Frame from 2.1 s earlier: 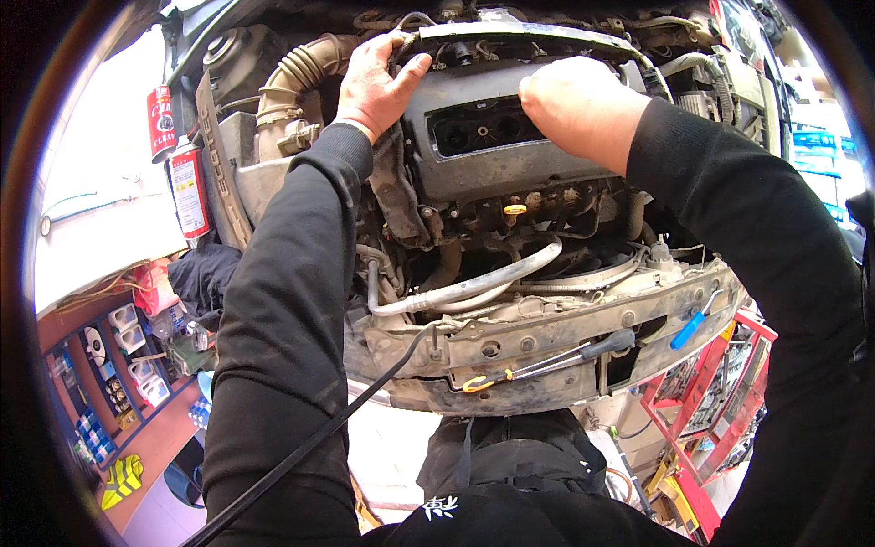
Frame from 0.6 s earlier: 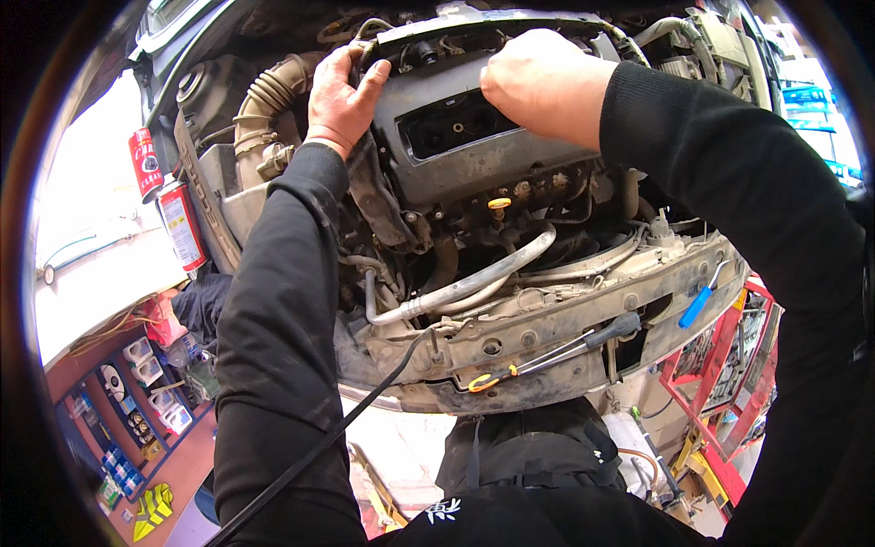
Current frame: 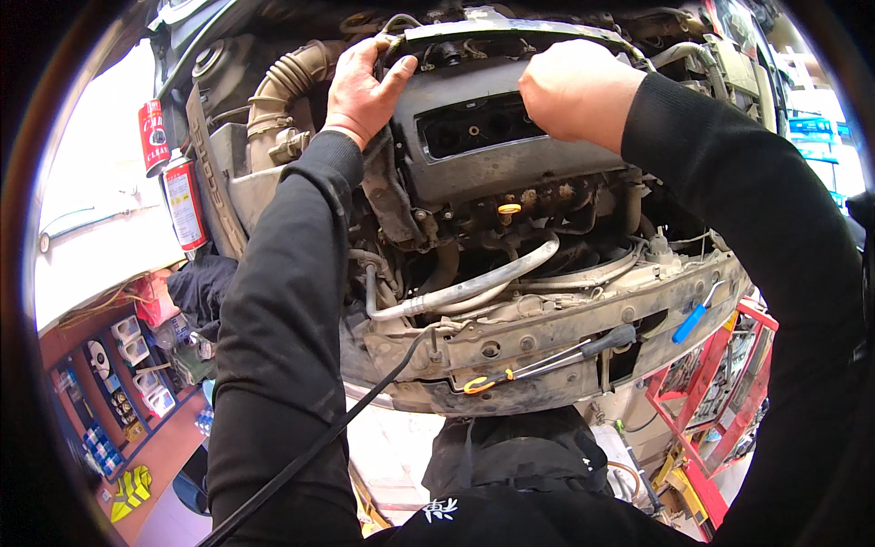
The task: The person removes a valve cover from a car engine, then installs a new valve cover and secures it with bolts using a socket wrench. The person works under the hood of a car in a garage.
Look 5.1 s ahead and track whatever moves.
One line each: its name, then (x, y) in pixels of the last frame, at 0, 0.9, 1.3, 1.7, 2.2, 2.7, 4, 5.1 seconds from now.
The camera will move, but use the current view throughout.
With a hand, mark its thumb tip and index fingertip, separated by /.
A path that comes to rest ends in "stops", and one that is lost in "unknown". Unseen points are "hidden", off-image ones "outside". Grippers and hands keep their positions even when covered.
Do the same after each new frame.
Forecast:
silver L-shaped socket wrench: hidden (532, 116) (533, 113) (537, 112) (572, 111) (585, 182) hidden hidden
left hand: (414, 64)/(390, 43) (417, 63)/(391, 39) (416, 62)/(392, 40) (416, 63)/(392, 40) (416, 62)/(391, 41) (414, 62)/(392, 42) (407, 64)/(385, 45) (389, 67)/(375, 48)
right hand: (561, 105)/(562, 103) (550, 100)/(551, 99) (554, 98)/(554, 98) (551, 90)/(545, 86) (603, 102)/(593, 84) (606, 185)/(612, 180) (562, 182)/(551, 171) (557, 185)/(553, 177)

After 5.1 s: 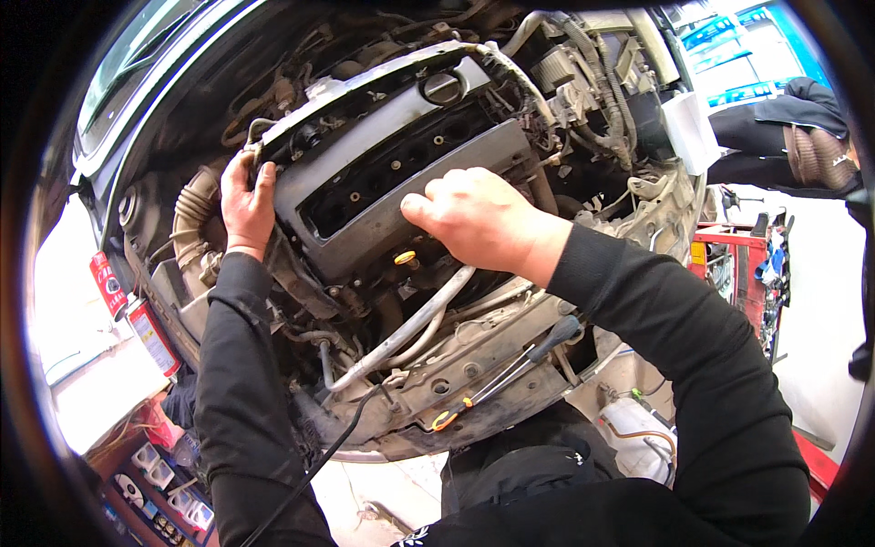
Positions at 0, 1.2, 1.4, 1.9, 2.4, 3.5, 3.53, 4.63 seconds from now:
left hand: (269, 165)/(255, 151) (282, 154)/(260, 143) stops
right hand: (434, 219)/(428, 214) (436, 206)/(434, 203) (429, 215)/(430, 209) (435, 216)/(439, 207) (448, 210)/(438, 201) (455, 216)/(450, 209) (455, 216)/(450, 209) (408, 157)/(434, 154)

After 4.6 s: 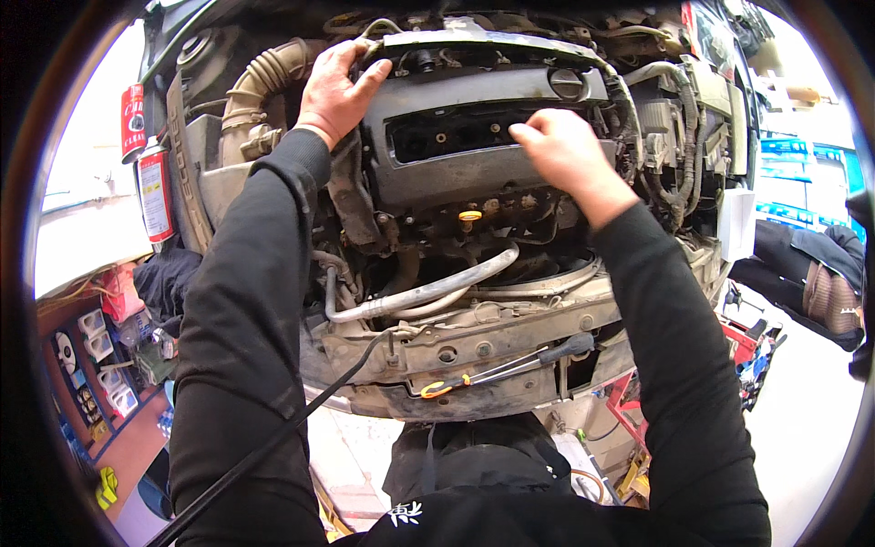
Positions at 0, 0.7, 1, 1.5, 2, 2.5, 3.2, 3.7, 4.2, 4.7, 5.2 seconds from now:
silver L-shaped socket wrench: hidden (598, 176) (589, 209) (584, 191) (606, 184) (627, 178) (612, 182) (612, 178) (621, 178) stops
right hand: (511, 127)/(530, 136) (503, 137)/(514, 135) (515, 199)/(517, 198) (510, 196)/(515, 197) (557, 191)/(554, 187) (654, 159)/(654, 150) (622, 175)/(629, 178) (624, 167)/(628, 164) (627, 169)/(630, 162) (631, 174)/(636, 170) (641, 176)/(645, 172)

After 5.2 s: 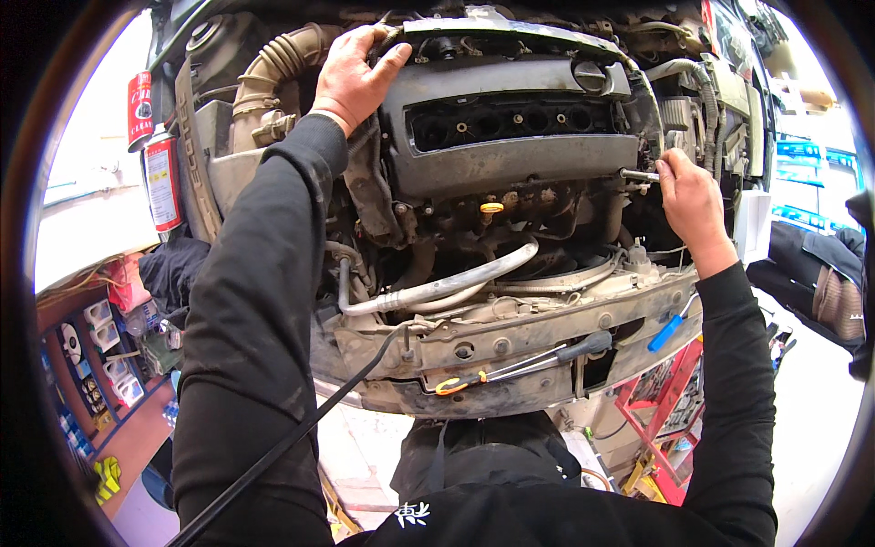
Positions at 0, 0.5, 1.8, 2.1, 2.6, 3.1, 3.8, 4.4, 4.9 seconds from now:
left hand: (406, 51)/(387, 33) (399, 50)/(383, 37) (388, 42)/(383, 28) (391, 38)/(390, 35) (390, 44)/(387, 33) (397, 48)/(387, 35) (397, 59)/(380, 40) stops

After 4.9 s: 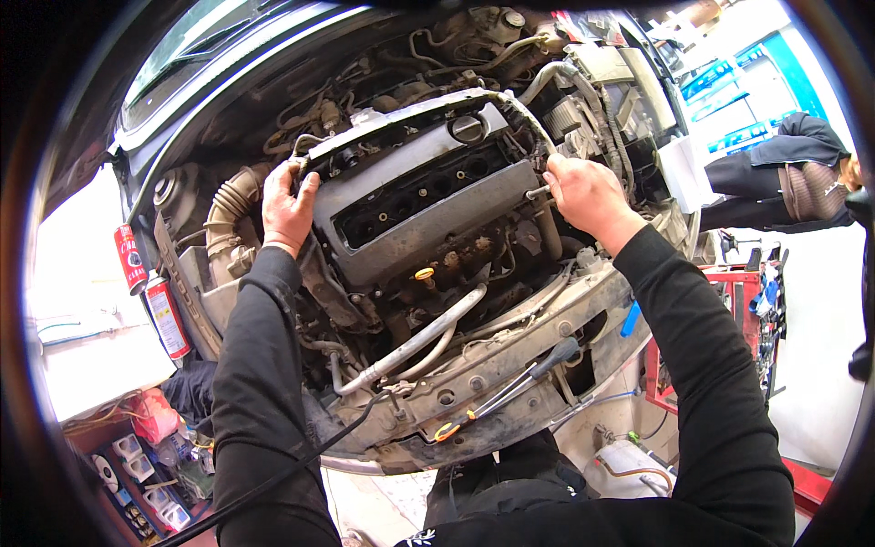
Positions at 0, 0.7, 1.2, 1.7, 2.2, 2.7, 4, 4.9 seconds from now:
silver L-shaped socket wrench: (540, 191) (538, 192) (689, 275) (635, 272) (635, 269) (635, 269) hidden hidden
green-handled screwdriver: hidden hidden hidden hidden hidden hidden (474, 262) (447, 263)
left hand: (314, 176)/(297, 161) (313, 176)/(297, 164) (305, 177)/(302, 170) (262, 417)/(254, 394) (542, 437)/(540, 417) (547, 447)/(534, 432) (486, 388)/(463, 370) (483, 395)/(463, 377)
right hand: (552, 177)/(556, 175) (545, 178)/(552, 174) (714, 270)/(707, 279) (650, 251)/(652, 254) (729, 349)/(731, 344) (733, 398)/(729, 402) (500, 272)/(506, 257) (471, 268)/(473, 254)

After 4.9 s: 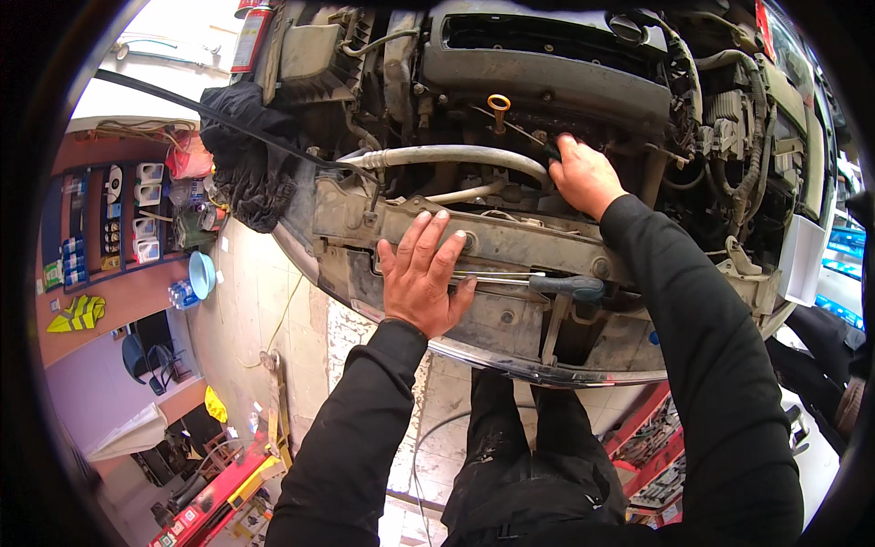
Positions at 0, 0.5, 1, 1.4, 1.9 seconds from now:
green-handled screwdriver: (533, 139) (533, 144) (531, 141) (578, 173) (510, 123)
right hand: (553, 161)/(563, 152) (548, 166)/(562, 160) (549, 163)/(561, 153) (603, 200)/(612, 188) (525, 134)/(532, 125)

